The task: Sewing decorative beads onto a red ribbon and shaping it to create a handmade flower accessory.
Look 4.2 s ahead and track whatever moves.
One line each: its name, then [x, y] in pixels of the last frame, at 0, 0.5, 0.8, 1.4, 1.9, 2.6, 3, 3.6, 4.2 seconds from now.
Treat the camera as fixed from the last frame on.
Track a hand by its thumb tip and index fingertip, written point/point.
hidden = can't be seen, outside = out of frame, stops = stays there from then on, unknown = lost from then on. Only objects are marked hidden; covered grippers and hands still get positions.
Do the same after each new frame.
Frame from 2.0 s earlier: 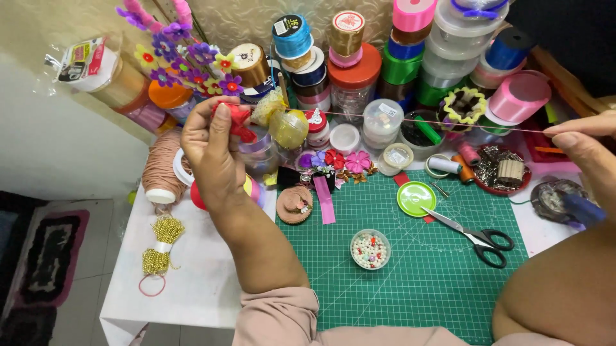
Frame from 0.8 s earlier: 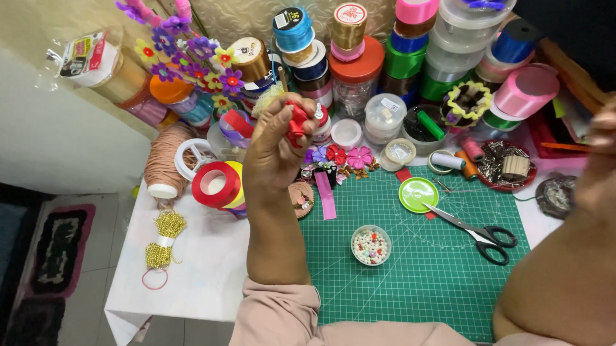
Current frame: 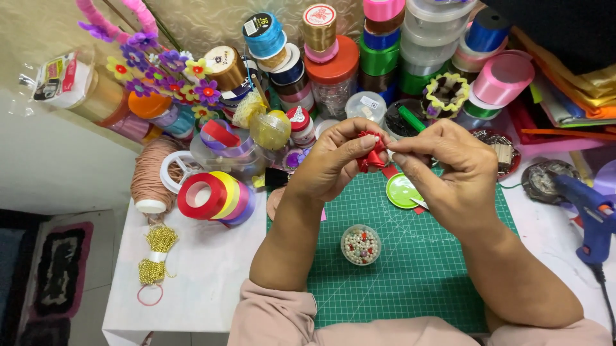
sewing needle with thread: [388, 147] [390, 149] [391, 149] [394, 150] [400, 148] [400, 146] stops
left hand: [373, 141]/[381, 137] [375, 141]/[383, 136] [376, 141]/[384, 137] [383, 145]/[389, 142] [385, 149]/[389, 140] [388, 146]/[390, 137] [386, 145]/[390, 137] [383, 144]/[386, 135] [387, 148]/[392, 139]
right hand: [393, 153]/[393, 143] [394, 152]/[393, 143] [396, 151]/[392, 142] [403, 151]/[392, 145] [407, 150]/[398, 145] [408, 145]/[397, 142] [405, 145]/[398, 141] [401, 144]/[398, 137] [407, 146]/[399, 141]

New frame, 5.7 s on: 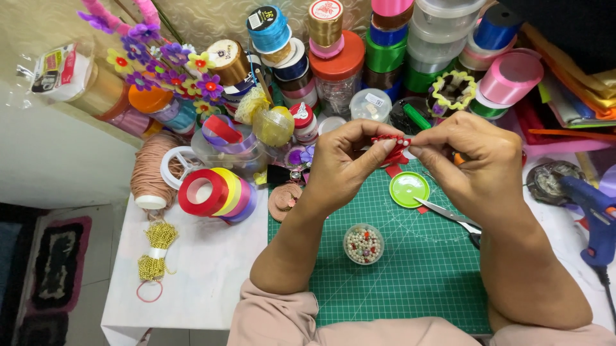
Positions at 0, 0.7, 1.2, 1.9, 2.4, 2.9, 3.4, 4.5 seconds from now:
red ribbon piece with pearl beads: [394, 148] [391, 146] [392, 148] [393, 147] [393, 137] [385, 147] [392, 132] [398, 142]
sewing needle with thread: [410, 143] [407, 140] [407, 140] [408, 139] [405, 136] [408, 131] [410, 126] [421, 133]
left hand: [392, 143]/[400, 136] [390, 141]/[397, 135] [386, 142]/[398, 137] [388, 140]/[397, 133] [388, 137]/[392, 125] [397, 144]/[404, 134] [404, 138]/[404, 119] [410, 147]/[412, 135]
right hand: [410, 143]/[413, 143] [405, 139]/[409, 142] [410, 136]/[410, 140] [408, 137]/[411, 135] [413, 137]/[413, 124] [401, 133]/[404, 135] [414, 126]/[419, 131] [427, 123]/[428, 126]

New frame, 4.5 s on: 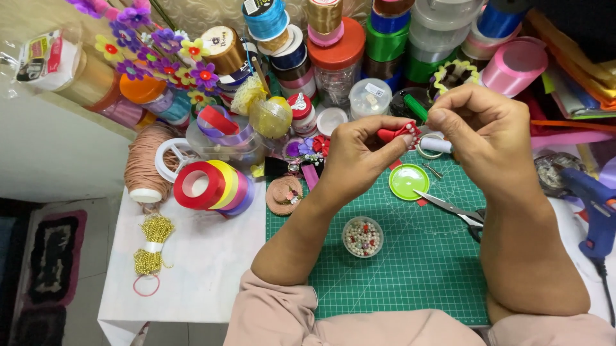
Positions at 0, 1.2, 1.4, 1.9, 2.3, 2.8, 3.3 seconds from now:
sewing needle with thread: [424, 124] [415, 125] [415, 125] [415, 125] [416, 124] [416, 125] [436, 115]
left hand: [412, 139]/[414, 126] [410, 134]/[415, 123] [410, 134]/[414, 123] [409, 134]/[414, 122] [409, 133]/[413, 123] [412, 136]/[415, 131] [411, 143]/[413, 143]
right hand: [430, 114]/[430, 117] [417, 121]/[420, 127] [416, 122]/[420, 128] [415, 121]/[419, 128] [418, 120]/[419, 127] [418, 120]/[423, 129] [454, 87]/[450, 103]

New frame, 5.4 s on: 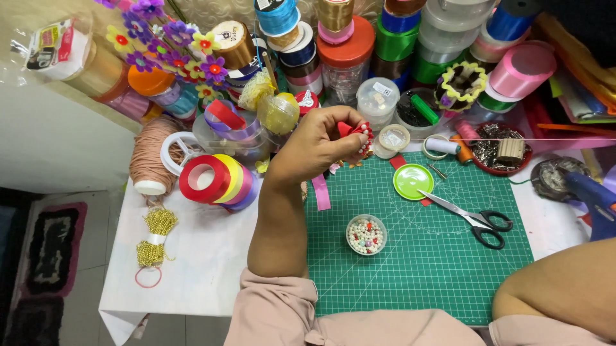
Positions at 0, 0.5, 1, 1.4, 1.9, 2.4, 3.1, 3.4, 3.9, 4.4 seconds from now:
red ribbon piece with pearl beads: [357, 135] [359, 132] [374, 115] [388, 116] [395, 118] [397, 117] [401, 116] [402, 117] [405, 117] [409, 120]
sewing needle with thread: hidden hidden [437, 111] [406, 122] [411, 119] [412, 118] [416, 118] [417, 119] [419, 120] [423, 120]
left hand: [367, 142]/[372, 137] [367, 138]/[374, 131] [381, 116]/[382, 104] [392, 113]/[396, 108] [397, 111]/[404, 108] [399, 110]/[406, 107] [406, 113]/[410, 109] [406, 112]/[410, 108] [408, 111]/[416, 109] [411, 112]/[420, 109]

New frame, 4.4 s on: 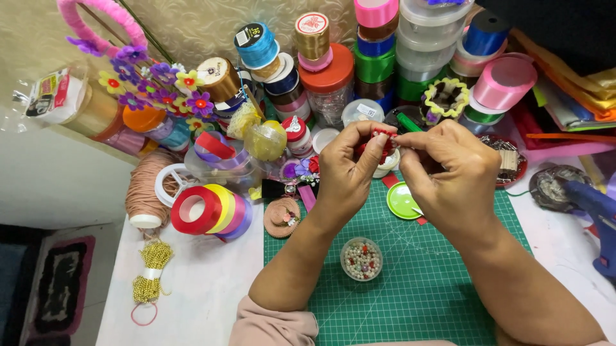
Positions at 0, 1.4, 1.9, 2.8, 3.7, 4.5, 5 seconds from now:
red ribbon piece with pearl beads: [381, 143] [382, 149] [381, 150] [384, 150] [387, 149] [391, 155] [390, 160]
sewing needle with thread: [396, 142] [393, 143] [394, 144] [397, 142] [399, 142] [406, 151] [404, 155]
left hand: [382, 136]/[392, 132] [380, 143]/[387, 132] [377, 143]/[387, 134] [376, 141]/[390, 132] [387, 152]/[384, 138] [387, 155]/[392, 144] [385, 153]/[395, 146]
right hand: [409, 143]/[396, 139] [393, 141]/[398, 145] [396, 143]/[397, 143] [402, 138]/[402, 142] [401, 139]/[404, 141] [405, 155]/[426, 153] [404, 162]/[431, 163]

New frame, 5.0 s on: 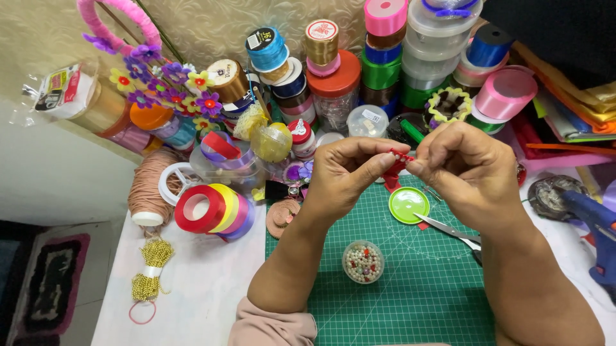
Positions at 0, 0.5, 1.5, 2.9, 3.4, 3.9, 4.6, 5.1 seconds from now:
red ribbon piece with pearl beads: [397, 164] [397, 162] [398, 162] [394, 151] stops
sewing needle with thread: [411, 160] [411, 157] [413, 159] [408, 146] stops
left hand: [392, 157]/[402, 151] [389, 155]/[402, 147] [391, 156]/[401, 148] [386, 146]/[396, 136] [384, 145]/[394, 136] [386, 149]/[391, 140] [392, 155]/[389, 145] [392, 157]/[390, 149]
right hand: [410, 166]/[437, 168] [412, 162]/[439, 162] [410, 165]/[443, 167] [411, 145]/[411, 151] stops

